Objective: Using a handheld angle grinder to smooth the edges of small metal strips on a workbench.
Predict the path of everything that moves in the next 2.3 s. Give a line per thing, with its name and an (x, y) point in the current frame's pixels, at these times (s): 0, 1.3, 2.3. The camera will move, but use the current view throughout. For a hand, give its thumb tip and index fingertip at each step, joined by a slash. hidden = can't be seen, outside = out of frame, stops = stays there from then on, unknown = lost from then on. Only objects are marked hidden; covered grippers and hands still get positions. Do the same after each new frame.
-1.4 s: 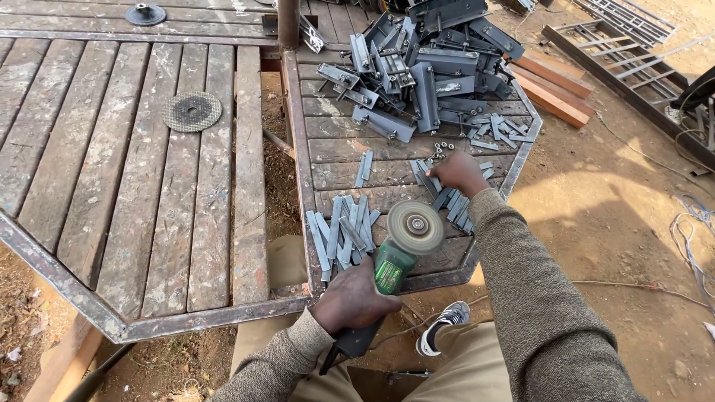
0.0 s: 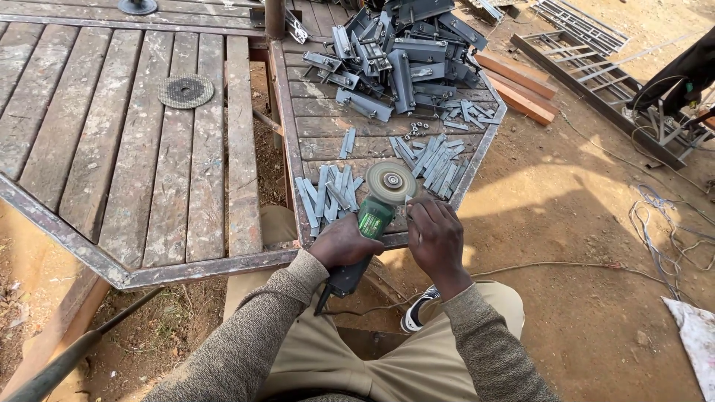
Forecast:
right hand: (411, 209)/(408, 214) (430, 198)/(430, 197) (423, 200)/(423, 197)

